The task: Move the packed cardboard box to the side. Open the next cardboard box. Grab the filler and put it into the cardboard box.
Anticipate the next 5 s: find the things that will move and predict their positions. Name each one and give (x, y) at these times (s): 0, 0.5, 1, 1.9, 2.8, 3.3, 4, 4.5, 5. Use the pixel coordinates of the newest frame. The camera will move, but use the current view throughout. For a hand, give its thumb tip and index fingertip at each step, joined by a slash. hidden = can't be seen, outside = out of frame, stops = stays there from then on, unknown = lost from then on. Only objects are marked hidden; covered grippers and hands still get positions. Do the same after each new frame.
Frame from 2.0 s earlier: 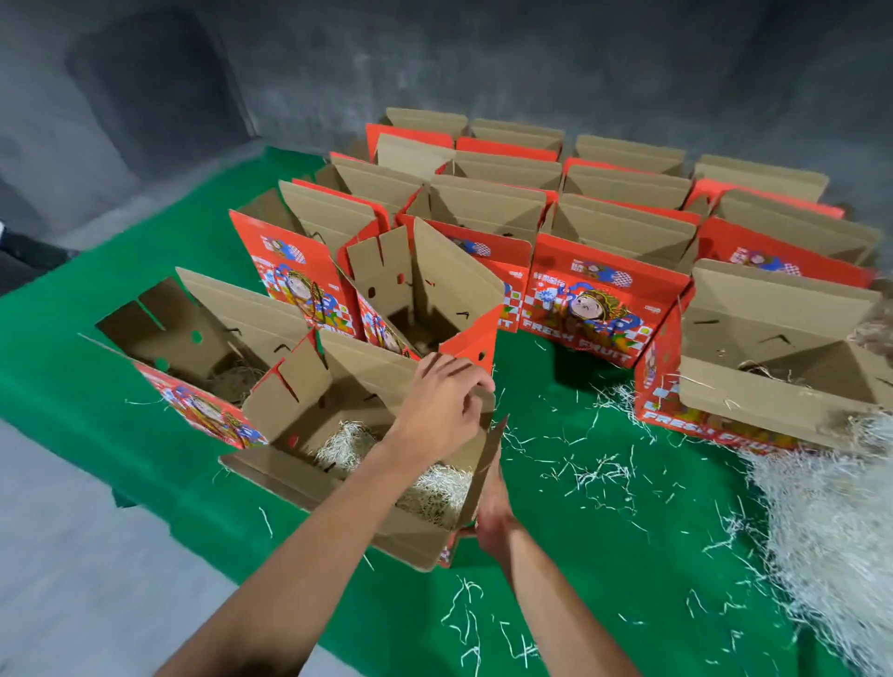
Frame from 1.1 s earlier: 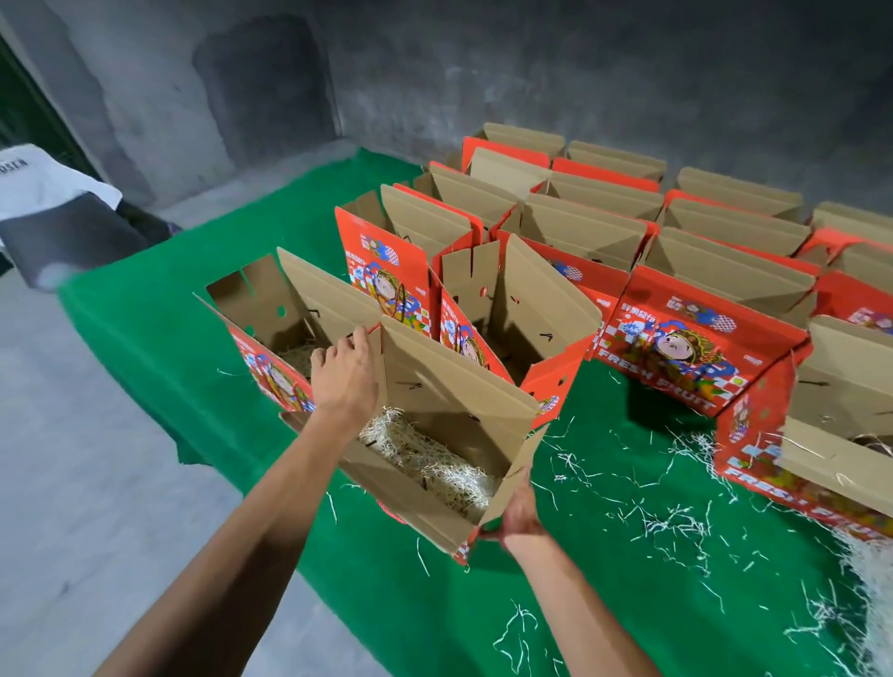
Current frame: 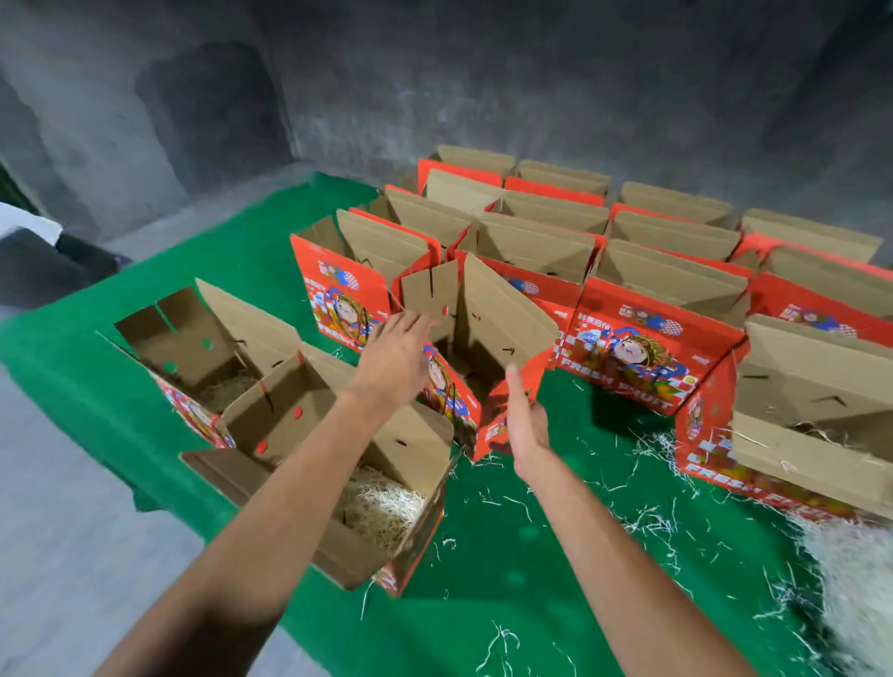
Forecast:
red cardboard fruit box: (472, 356) (490, 358) (653, 460) (737, 620) (781, 604) (764, 613) stops
bunch of white shredded paper filler: hidden hidden hidden hidden outside outside outside (828, 458) (833, 495)
left hand: (420, 352)/(435, 318) (499, 378)/(503, 370) (695, 428)/(693, 391) (814, 535)/(819, 538) outside outside (863, 350)/outside (757, 372)/(731, 384) (843, 483)/(784, 458)
right hand: (513, 367)/(503, 405) (550, 394)/(545, 397) (750, 486)/(763, 507) outside outside outside outside outside outside

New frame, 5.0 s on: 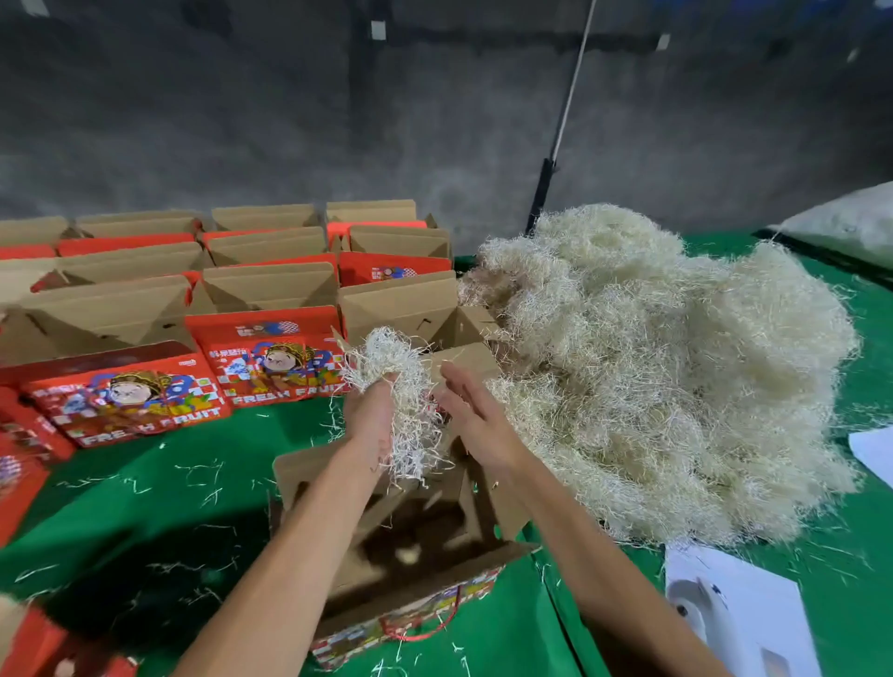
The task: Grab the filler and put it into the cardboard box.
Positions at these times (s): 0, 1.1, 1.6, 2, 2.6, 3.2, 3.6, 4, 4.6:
bunch of white shredded paper filler: (398, 398) (431, 360) (446, 367) (429, 363) (363, 343) (394, 365) (391, 381) (399, 368) (406, 365)
left hand: (390, 389)/(369, 390) (410, 345)/(408, 347) (419, 350)/(413, 365) (406, 342)/(406, 358) (287, 306)/(304, 318) (367, 374)/(368, 385) (377, 395)/(375, 404) (375, 382)/(371, 391) (389, 342)/(384, 365)
right hand: (435, 390)/(438, 369) (480, 409)/(488, 407) (536, 321)/(542, 312) (523, 201)/(546, 209) (373, 256)/(382, 271) (506, 347)/(498, 339) (487, 400)/(507, 378) (513, 306)/(516, 286) (520, 210)/(513, 181)

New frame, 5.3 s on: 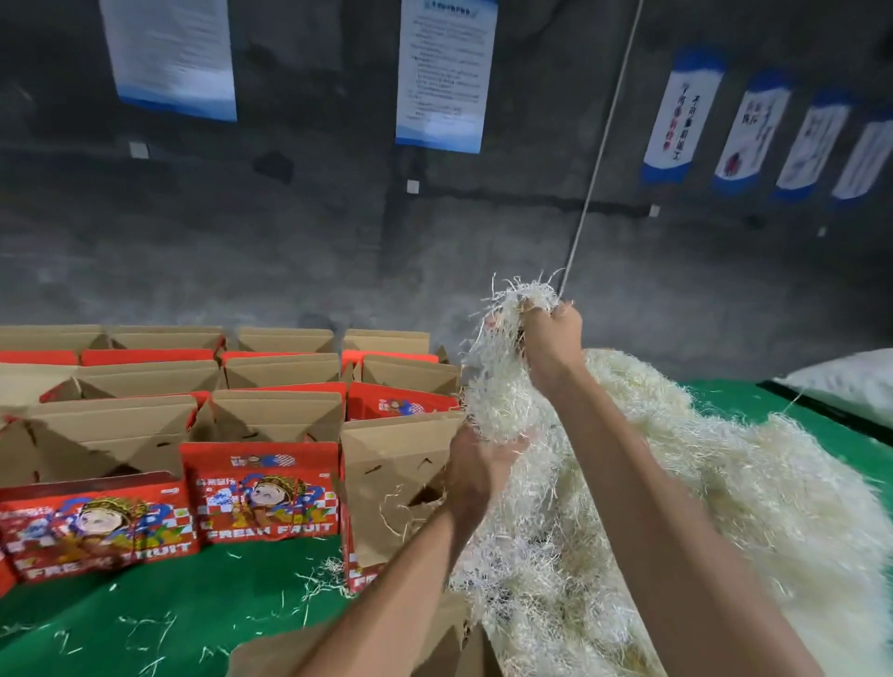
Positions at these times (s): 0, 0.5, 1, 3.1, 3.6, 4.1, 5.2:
bunch of white shredded paper filler: (502, 405) (563, 276) (468, 432) (362, 671) outside outside outside
left hand: (520, 427)/(518, 456) (554, 582)/(556, 557) (423, 433)/(422, 440) outside/(345, 659) (315, 655)/(315, 669) outside outside
right hand: (526, 316)/(532, 313) (575, 247)/(586, 247) (504, 352)/(491, 334) unknown

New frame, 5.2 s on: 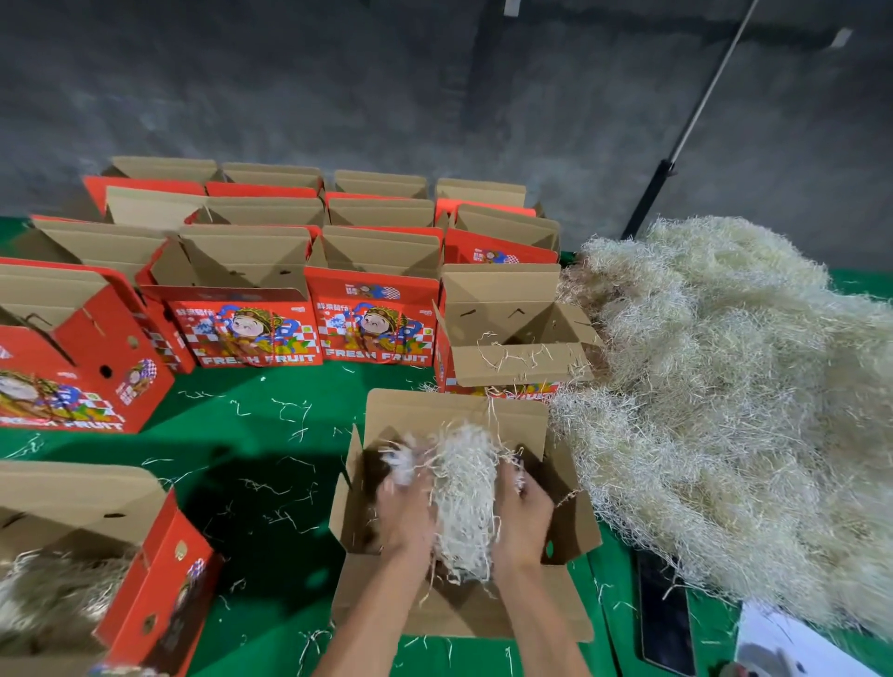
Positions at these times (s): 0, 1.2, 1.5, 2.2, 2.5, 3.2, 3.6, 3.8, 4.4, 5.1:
bunch of white shredded paper filler: (460, 491) (450, 484) (454, 472) (453, 477) (448, 472) (455, 473) (440, 450) (452, 446) (456, 461) (451, 475)
left hand: (437, 455)/(421, 466) (443, 443)/(396, 450) (449, 461)/(433, 456) (430, 416)/(422, 450) (421, 434)/(399, 452) (392, 416)/(389, 419) (408, 429)/(400, 438) (416, 428)/(432, 419) (428, 433)/(415, 430) (366, 413)/(348, 433)
right hand: (495, 470)/(485, 475) (508, 443)/(484, 451) (466, 456)/(455, 448) (503, 434)/(481, 464) (490, 434)/(476, 466) (505, 428)/(520, 414) (489, 431)/(493, 420) (514, 438)/(471, 433) (514, 435)/(493, 427) (543, 439)/(526, 438)

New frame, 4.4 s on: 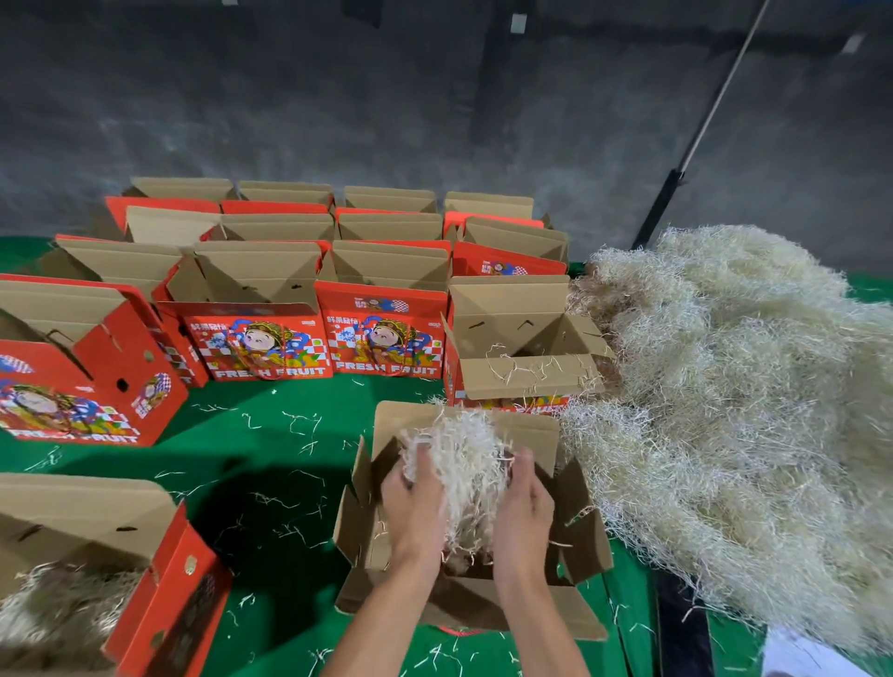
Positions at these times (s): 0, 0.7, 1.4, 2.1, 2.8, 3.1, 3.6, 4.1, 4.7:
bunch of white shredded paper filler: (463, 475) (459, 489) (476, 470) (468, 484) (480, 458) (467, 475) (467, 480) (463, 490) (472, 497)
left hand: (435, 446)/(423, 443) (374, 425)/(356, 446) (459, 441)/(425, 451) (427, 419)/(399, 448) (396, 437)/(392, 431) (400, 454)/(389, 434) (459, 463)/(441, 461) (409, 472)/(404, 450) (460, 475)/(454, 461)
right hand: (522, 449)/(501, 440) (552, 452)/(535, 450) (500, 446)/(493, 441) (531, 434)/(518, 474) (548, 459)/(566, 435) (522, 466)/(539, 434) (475, 473)/(477, 444) (511, 481)/(514, 457) (479, 482)/(480, 457)

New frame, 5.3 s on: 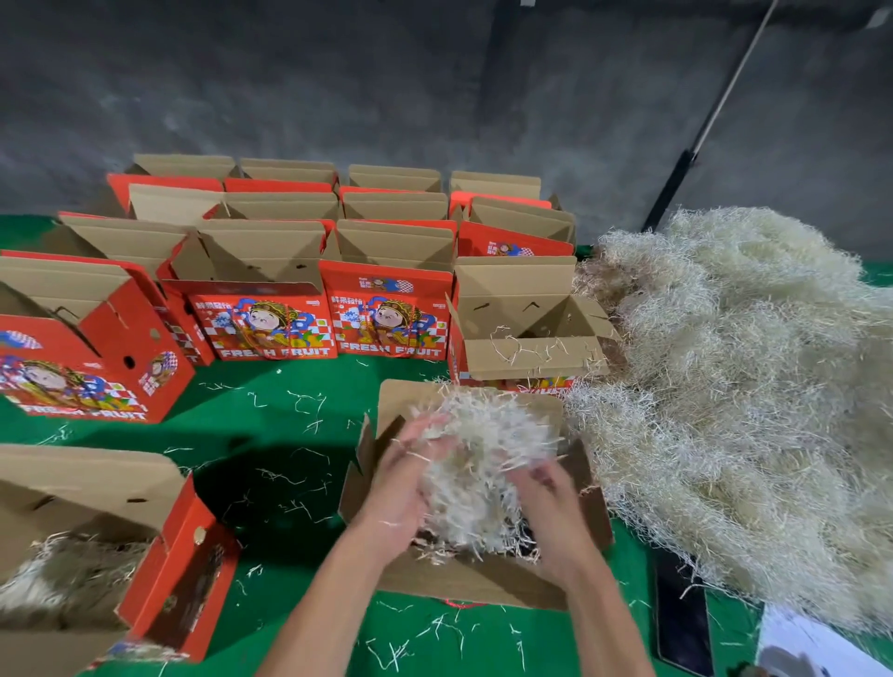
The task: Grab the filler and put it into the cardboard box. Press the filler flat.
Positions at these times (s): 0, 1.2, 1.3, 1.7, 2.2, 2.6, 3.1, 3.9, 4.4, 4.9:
bunch of white shredded paper filler: (474, 468) (477, 471) (470, 487) (472, 492) (481, 518) (456, 527) (459, 528) (448, 533) stops
left hand: (462, 447)/(448, 418) (458, 480)/(462, 444) (428, 469)/(442, 441) (416, 469)/(424, 443) (456, 521)/(467, 500) (430, 526)/(438, 505) (428, 530)/(436, 512) (400, 537)/(411, 517) (402, 538)/(408, 526) (407, 516)/(404, 519)
right hand: (500, 473)/(493, 460) (475, 486)/(512, 448) (501, 477)/(520, 442) (537, 453)/(544, 445) (496, 515)/(487, 512) (476, 512)/(465, 504) (467, 525)/(461, 512) (471, 554)/(476, 545) (489, 521)/(489, 524) (464, 503)/(465, 514)

